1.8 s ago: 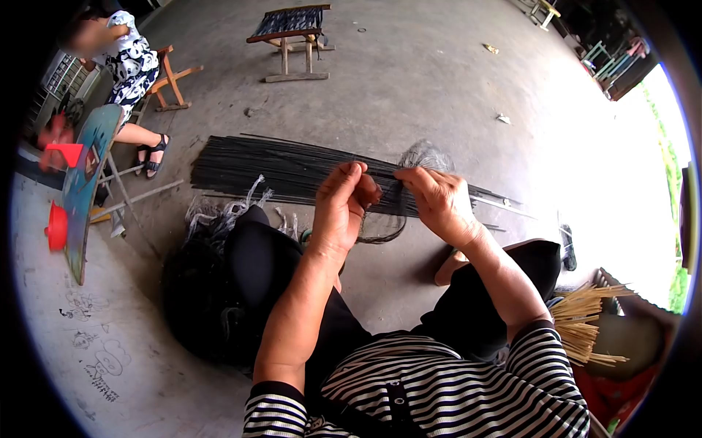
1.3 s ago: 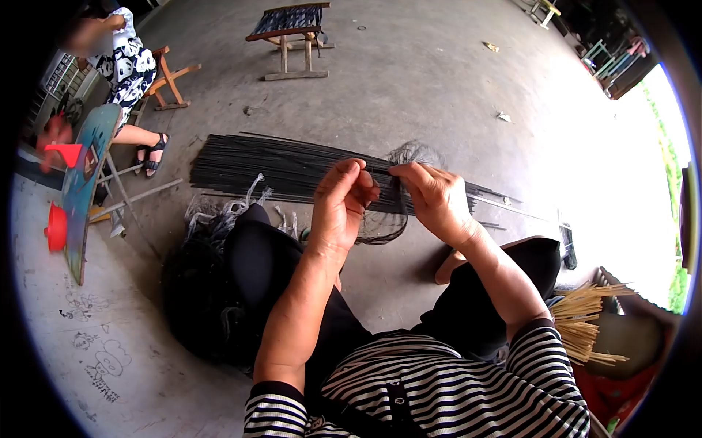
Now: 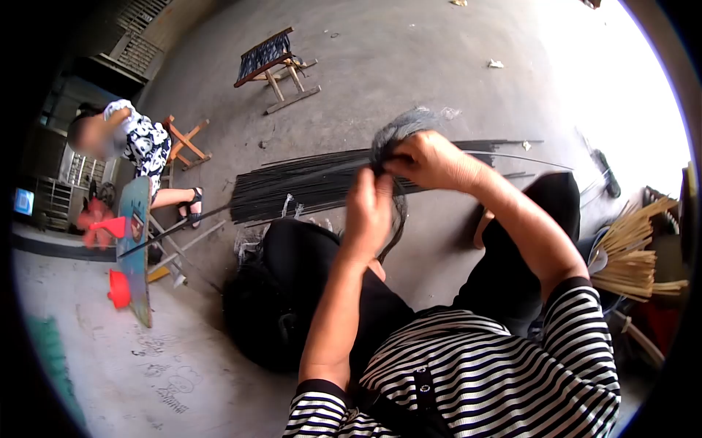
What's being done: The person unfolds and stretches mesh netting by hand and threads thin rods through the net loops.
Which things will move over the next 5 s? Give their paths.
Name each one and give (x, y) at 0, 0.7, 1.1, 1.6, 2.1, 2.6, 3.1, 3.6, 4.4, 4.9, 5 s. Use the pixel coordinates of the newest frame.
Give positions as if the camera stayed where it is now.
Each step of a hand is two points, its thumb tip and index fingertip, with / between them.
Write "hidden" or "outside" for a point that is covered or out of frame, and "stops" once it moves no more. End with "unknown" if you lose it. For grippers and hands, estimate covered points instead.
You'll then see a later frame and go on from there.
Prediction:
black mesh net with white ends: (397, 197) (366, 193) (372, 201) (371, 245) (414, 247) (409, 208) (411, 244) (420, 233) (402, 189) (371, 145) (373, 143)
thin black rod: (346, 166) (384, 181) (387, 173) (402, 148) (422, 136) (409, 144) (411, 226) stops
left hand: (389, 177)/(385, 172) (323, 85)/(345, 88) (344, 75)/(370, 84) (263, 162)/(255, 177) (339, 193)/(310, 189) (425, 220)/(432, 220) (425, 242)/(429, 247) (427, 222)/(430, 221) (350, 178)/(346, 152) (366, 114)/(371, 116) (366, 112)/(369, 114)
right hand: (393, 167)/(392, 160) (380, 187)/(385, 179) (371, 180)/(376, 169) (415, 131)/(416, 134) (438, 122)/(437, 122) (420, 143)/(423, 143) (432, 240)/(432, 235) (413, 235)/(412, 234) (383, 188)/(375, 178) (375, 88)/(373, 88) (370, 85)/(371, 81)

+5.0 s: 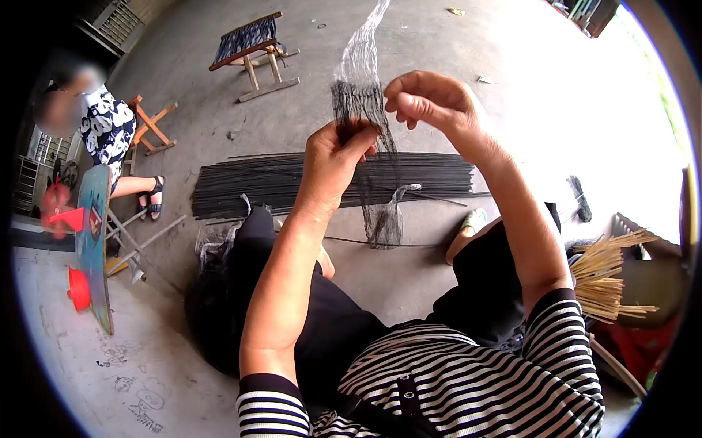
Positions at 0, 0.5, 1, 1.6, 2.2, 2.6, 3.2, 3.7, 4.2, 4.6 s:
black mesh net with white ends: (380, 170) (375, 186) (372, 193) (366, 196) (367, 199) (309, 197) (390, 253) (416, 191) (389, 191) (379, 194)
left hand: (376, 131)/(378, 134) (347, 128)/(362, 124) (372, 135)/(379, 134) (377, 125)/(377, 123) (330, 123)/(337, 125) (248, 117)/(229, 146) (406, 103)/(369, 121) (426, 218)/(420, 211) (401, 209)/(401, 212) (392, 211)/(387, 212)
right hand: (395, 105)/(392, 98) (414, 74)/(398, 87) (403, 83)/(390, 92) (385, 133)/(375, 113) (420, 84)/(412, 100) (378, 162)/(396, 132) (372, 232)/(381, 189) (409, 137)/(391, 114) (407, 105)/(405, 95) (409, 104)/(407, 116)

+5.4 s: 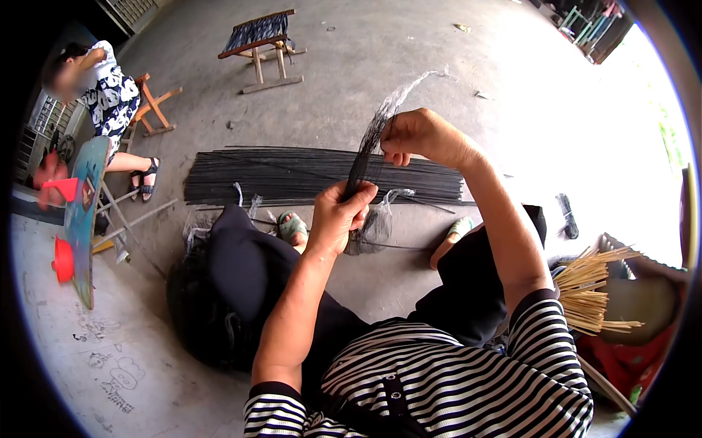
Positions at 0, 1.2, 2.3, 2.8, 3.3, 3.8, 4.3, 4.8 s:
black mesh net with white ends: (356, 181) (353, 211) (308, 220) (309, 176) (322, 227) (328, 234) (336, 228) (337, 221)
thin black rod: hidden hidden hidden (380, 171) (395, 124) (451, 152) (449, 165) (454, 183)
left hand: (373, 191)/(372, 192) (363, 187)/(365, 187) (293, 190)/(298, 194) (317, 173)/(323, 177) (291, 176)/(297, 183) (290, 180)/(295, 190) (309, 169)/(313, 178) (327, 169)/(331, 174)
right hand: (385, 146)/(387, 146) (367, 178)/(371, 181) (325, 168)/(326, 175) (378, 175)/(378, 173) (480, 140)/(478, 128) (479, 170)/(481, 155) (396, 161)/(392, 156) (384, 179)/(381, 166)

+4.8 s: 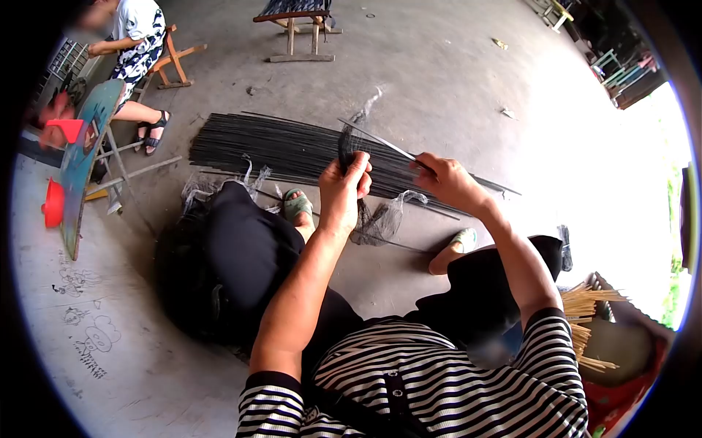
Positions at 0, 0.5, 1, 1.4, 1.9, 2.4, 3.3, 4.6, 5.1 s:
black mesh net with white ends: (362, 210) (363, 206) (370, 202) (376, 203) (374, 202) (369, 204) stops
thin black rod: (483, 195) (491, 196) (493, 200) (499, 201) (494, 201) (489, 201) (485, 197) (481, 194) (480, 192)
left hand: (362, 154)/(365, 160) (370, 157)/(368, 156) (370, 165)/(380, 169) (377, 172)/(383, 172) (373, 165)/(380, 169) (363, 163)/(370, 167) (359, 162)/(366, 165) (347, 159)/(355, 158) (343, 153)/(348, 156)
right hand: (415, 176)/(413, 163) (416, 171)/(405, 157) (414, 178)/(405, 159) (429, 173)/(410, 146) (417, 171)/(402, 153) (418, 174)/(400, 159) (409, 170)/(395, 160) (400, 165)/(388, 156) (398, 163)/(385, 153)

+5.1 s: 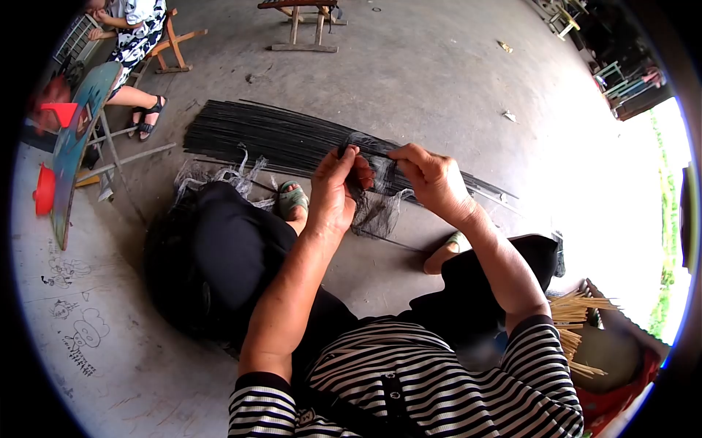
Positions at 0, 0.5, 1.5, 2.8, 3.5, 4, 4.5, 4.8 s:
black mesh net with white ends: (370, 201) (363, 201) (375, 205) (377, 202) (373, 201) (373, 203) (381, 203) (392, 205)
thin black rod: (489, 197) (488, 203) (498, 209) (491, 203) (488, 211) (490, 198) (495, 199) (509, 202)
left hand: (349, 149)/(355, 151) (322, 141)/(326, 143) (364, 162)/(370, 165) (361, 158)/(368, 162) (341, 147)/(349, 149) (340, 147)/(347, 150) (359, 166)/(353, 162) (348, 173)/(341, 147)
right hand: (407, 162)/(394, 151) (411, 163)/(388, 147) (423, 166)/(405, 145) (408, 163)/(395, 150) (412, 160)/(393, 151) (410, 163)/(393, 153) (419, 159)/(408, 142) (446, 149)/(434, 135)

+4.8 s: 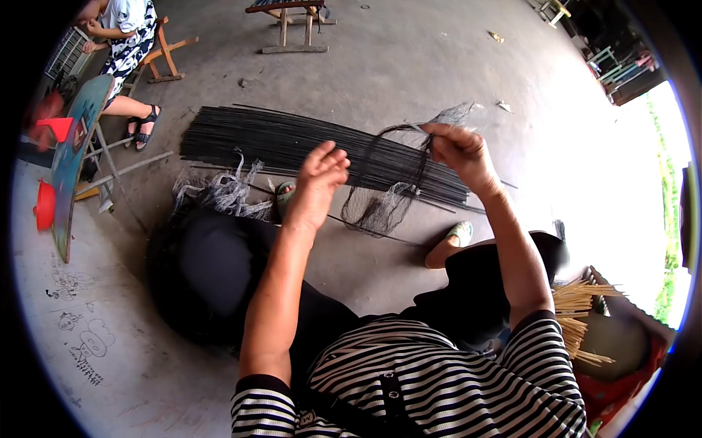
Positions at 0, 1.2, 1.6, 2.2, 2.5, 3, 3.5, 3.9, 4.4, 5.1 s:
black mesh net with white ends: (386, 199) (376, 197) (392, 194) (391, 200) (383, 201) (381, 199) (413, 191) (395, 199) (393, 195) (384, 198)
thin black rod: (505, 191) (490, 193) (511, 189) (509, 203) (496, 192) (492, 198) (517, 187) (510, 199) (499, 184) (493, 189)
left hand: (340, 170)/(333, 145) (350, 149)/(358, 153) (308, 146)/(293, 149) (356, 149)/(361, 159) (362, 147)/(372, 152) (361, 149)/(369, 151) (305, 153)/(299, 143) (347, 144)/(351, 148) (348, 141)/(356, 142) (357, 149)/(360, 150)
right hand: (437, 140)/(425, 127) (405, 160)/(396, 151) (452, 136)/(443, 123) (429, 157)/(413, 140) (416, 161)/(408, 145) (408, 156)/(397, 150) (464, 137)/(455, 126) (428, 158)/(410, 142) (421, 153)/(407, 141) (409, 157)/(401, 150)

